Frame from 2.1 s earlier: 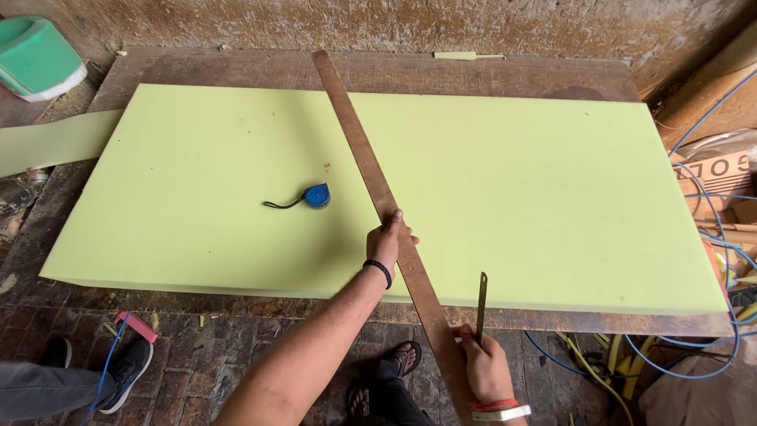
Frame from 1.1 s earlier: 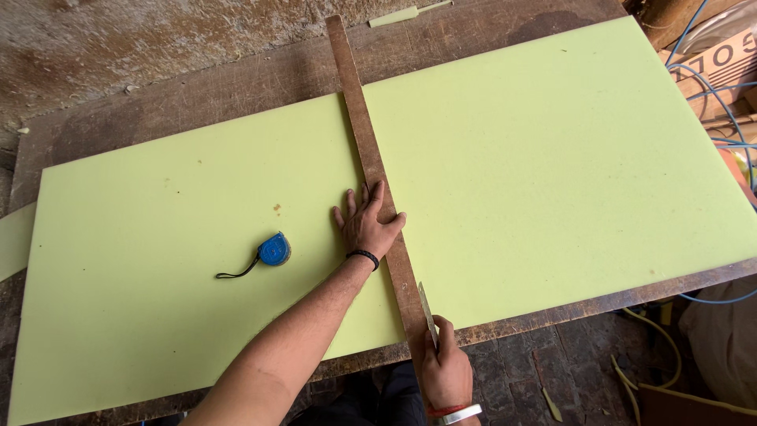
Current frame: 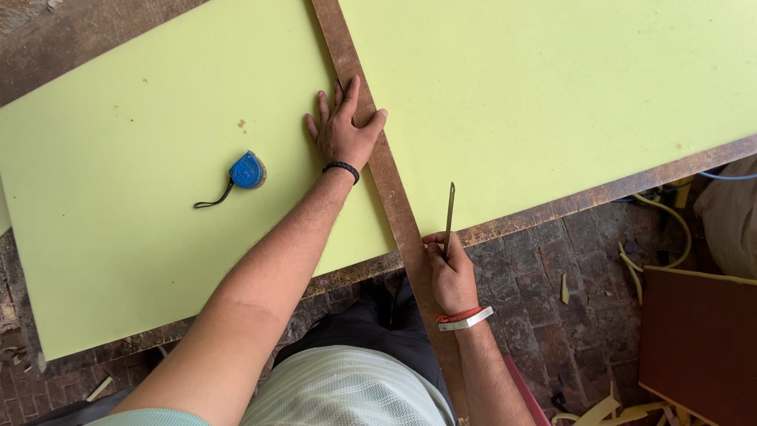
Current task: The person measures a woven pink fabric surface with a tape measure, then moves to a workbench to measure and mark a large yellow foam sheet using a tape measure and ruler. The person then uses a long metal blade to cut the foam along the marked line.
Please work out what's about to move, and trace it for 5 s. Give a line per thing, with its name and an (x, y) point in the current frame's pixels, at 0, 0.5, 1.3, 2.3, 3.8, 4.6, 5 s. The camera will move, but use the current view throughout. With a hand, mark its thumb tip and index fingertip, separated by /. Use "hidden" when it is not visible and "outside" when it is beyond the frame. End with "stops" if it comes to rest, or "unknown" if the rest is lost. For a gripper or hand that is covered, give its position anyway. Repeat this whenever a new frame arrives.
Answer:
long wooden ruler: (393, 195) (389, 194) (392, 195) (387, 171) (372, 124) (388, 159) (388, 167)
long metal blade: (450, 222) (443, 220) (445, 220) (446, 142) (385, 34) (438, 156) (437, 152)
left hand: (385, 114)/(356, 76) (383, 115)/(356, 80) (386, 116)/(357, 81) (388, 116)/(360, 82) (377, 91)/(335, 40) (380, 129)/(344, 39) (378, 133)/(352, 59)
right hand: (433, 245)/(427, 243) (428, 243)/(423, 243) (432, 242)/(426, 243) (428, 168)/(436, 174) (362, 21)/(386, 13) (426, 188)/(453, 164) (423, 186)/(450, 163)

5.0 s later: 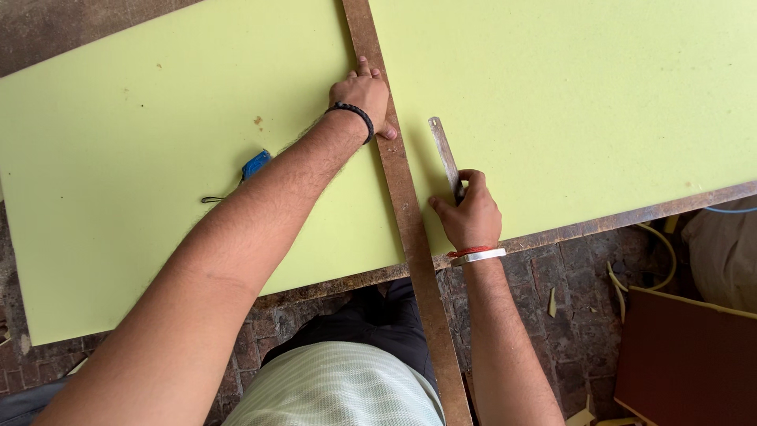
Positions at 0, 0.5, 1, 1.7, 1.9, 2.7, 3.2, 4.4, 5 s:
long wooden ruler: (399, 178) (395, 166) (392, 137) (393, 129) (394, 127) (395, 126) (398, 129) (407, 190) (399, 154)
long metal blade: (451, 169) (450, 124) (425, 121) outside outside outside (404, 107) (440, 275) (447, 235)
left hand: (393, 143)/(373, 66) (388, 155)/(368, 62) (391, 150)/(365, 58) (392, 149)/(375, 97) (393, 149)/(376, 96) (393, 149)/(375, 100) (396, 147)/(374, 57) (399, 202)/(385, 113) (395, 157)/(383, 104)
right hand: (434, 201)/(462, 181) (447, 171)/(447, 153) (433, 179)/(442, 144) outside outside (376, 5)/outside (412, 141)/(406, 110) (450, 324)/(452, 292) (460, 310)/(473, 285)

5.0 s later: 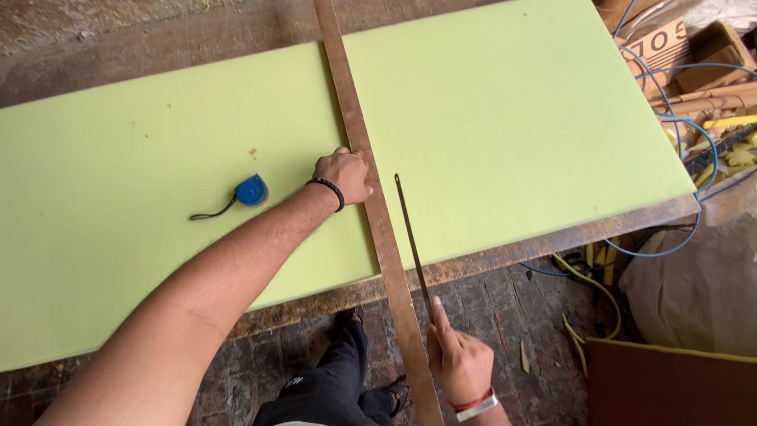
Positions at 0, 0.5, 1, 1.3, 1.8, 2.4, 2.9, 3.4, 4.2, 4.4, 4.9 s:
long wooden ruler: (371, 195) (366, 167) (367, 173) (367, 176) (367, 188) (380, 238) (380, 249) (378, 246) (380, 247) (381, 252) (420, 194)
long metal blade: (415, 254) (352, 67) (347, 58) (356, 102) (377, 186) (397, 266) (407, 316) (419, 358) (418, 270) (434, 245) (534, 292)
left hand: (368, 197)/(359, 154) (368, 179)/(347, 128) (365, 182)/(346, 123) (361, 181)/(346, 142) (369, 197)/(358, 143) (381, 260)/(364, 184) (376, 259)/(361, 183) (372, 261)/(358, 183) (375, 264)/(360, 186) (380, 263)/(362, 188) (421, 132)/(425, 135)
right hand: (430, 326)/(440, 298) (365, 111)/(365, 89) (353, 81)/(351, 64) (361, 124)/(359, 103) (387, 216)/(383, 193) (407, 301)/(404, 273) (419, 371)/(419, 334) (432, 422)/(435, 385) (412, 326)/(412, 325) (410, 308)/(408, 310) (495, 344)/(500, 346)

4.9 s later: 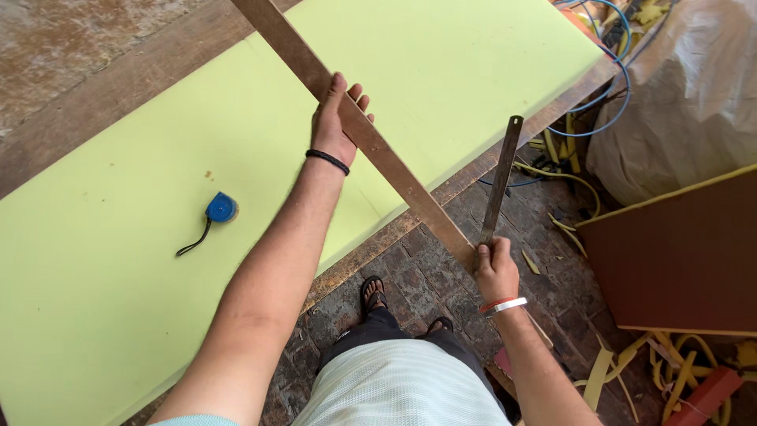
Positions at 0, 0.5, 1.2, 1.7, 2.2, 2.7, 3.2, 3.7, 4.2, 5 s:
long wooden ruler: (367, 140) (497, 119) outside outside (576, 292) (576, 292) (576, 292) (576, 292) (576, 292) hidden
long metal blade: (500, 187) (653, 113) hidden hidden (504, 116) (384, 169) (269, 184) (219, 217) (349, 185) (361, 88)
blue tape measure: (221, 208) (221, 208) (221, 208) (221, 208) (221, 208) (207, 190) (121, 293) outside outside hidden
large yellow foam sheet: (296, 160) (296, 160) (296, 160) (296, 160) (296, 160) (296, 160) (296, 160) (296, 160) (296, 160) (251, 132)
left hand: (343, 82)/(351, 86) (522, 159)/(509, 157) (566, 265)/(552, 243) (515, 268)/(499, 255) (380, 234)/(349, 218) (256, 191)/(225, 176) (155, 288)/(126, 280) (50, 374)/(10, 380) (305, 272)/(284, 239) (299, 194)/(288, 175)
right hand: (485, 245)/(490, 245) (572, 181)/(580, 172) outside outside (510, 189)/(513, 186) (402, 221)/(403, 223) (307, 223)/(310, 226) (250, 263)/(255, 264) (346, 241)/(354, 245) (368, 152)/(369, 161)

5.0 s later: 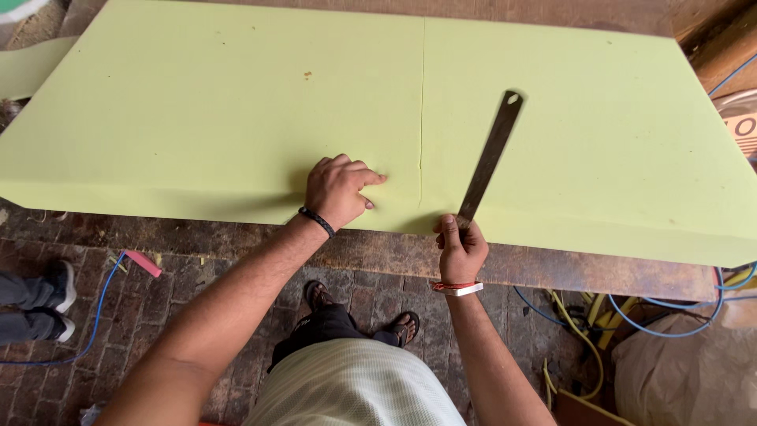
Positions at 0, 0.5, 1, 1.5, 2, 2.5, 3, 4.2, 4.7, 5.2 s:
long metal blade: (486, 166) outside outside outside outside outside outside (484, 153) (444, 129) (435, 57)
large yellow foam sheet: (378, 124) outside outside outside outside outside outside (375, 133) stops
left hand: (373, 200)/(379, 181) (435, 3)/outside outside outside outside outside outside (381, 252)/(382, 215) (394, 164)/(383, 126) (408, 132)/(394, 96)
right hand: (450, 215)/(444, 221) outside outside outside outside outside (494, 18)/outside (475, 207)/(486, 191) (438, 178)/(456, 152) (430, 100)/(440, 76)

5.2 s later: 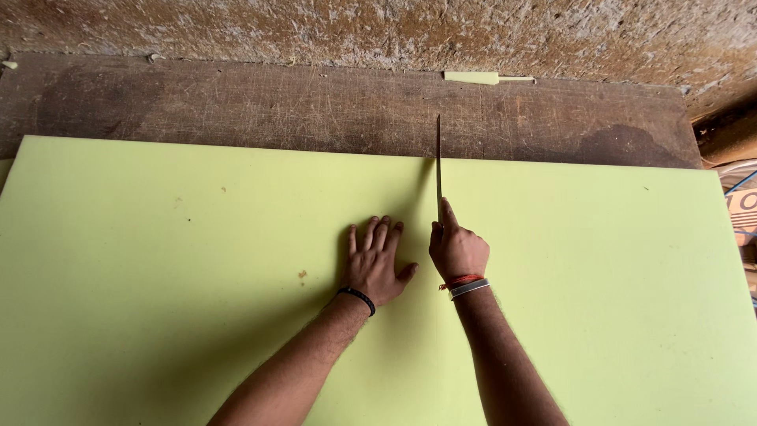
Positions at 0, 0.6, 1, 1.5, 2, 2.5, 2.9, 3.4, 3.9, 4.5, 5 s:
long metal blade: (439, 178) (434, 194) (434, 240) (437, 275) (434, 400) outside outside outside (442, 199) (431, 161) (433, 250)
left hand: (413, 266)/(394, 222) (413, 265)/(396, 221) (411, 255)/(396, 214) (411, 399)/(397, 348) (409, 362)/(399, 316) (410, 358)/(399, 312) (409, 359)/(398, 313) (409, 371)/(395, 323) (407, 249)/(392, 207) (412, 233)/(397, 191) (410, 222)/(396, 182)
right hand: (436, 225)/(445, 198) (432, 225)/(436, 200) (433, 272)/(437, 245) (433, 303)/(435, 276) outside/(438, 405) outside outside outside (438, 259)/(451, 230) (430, 215)/(437, 192) (432, 280)/(433, 252)

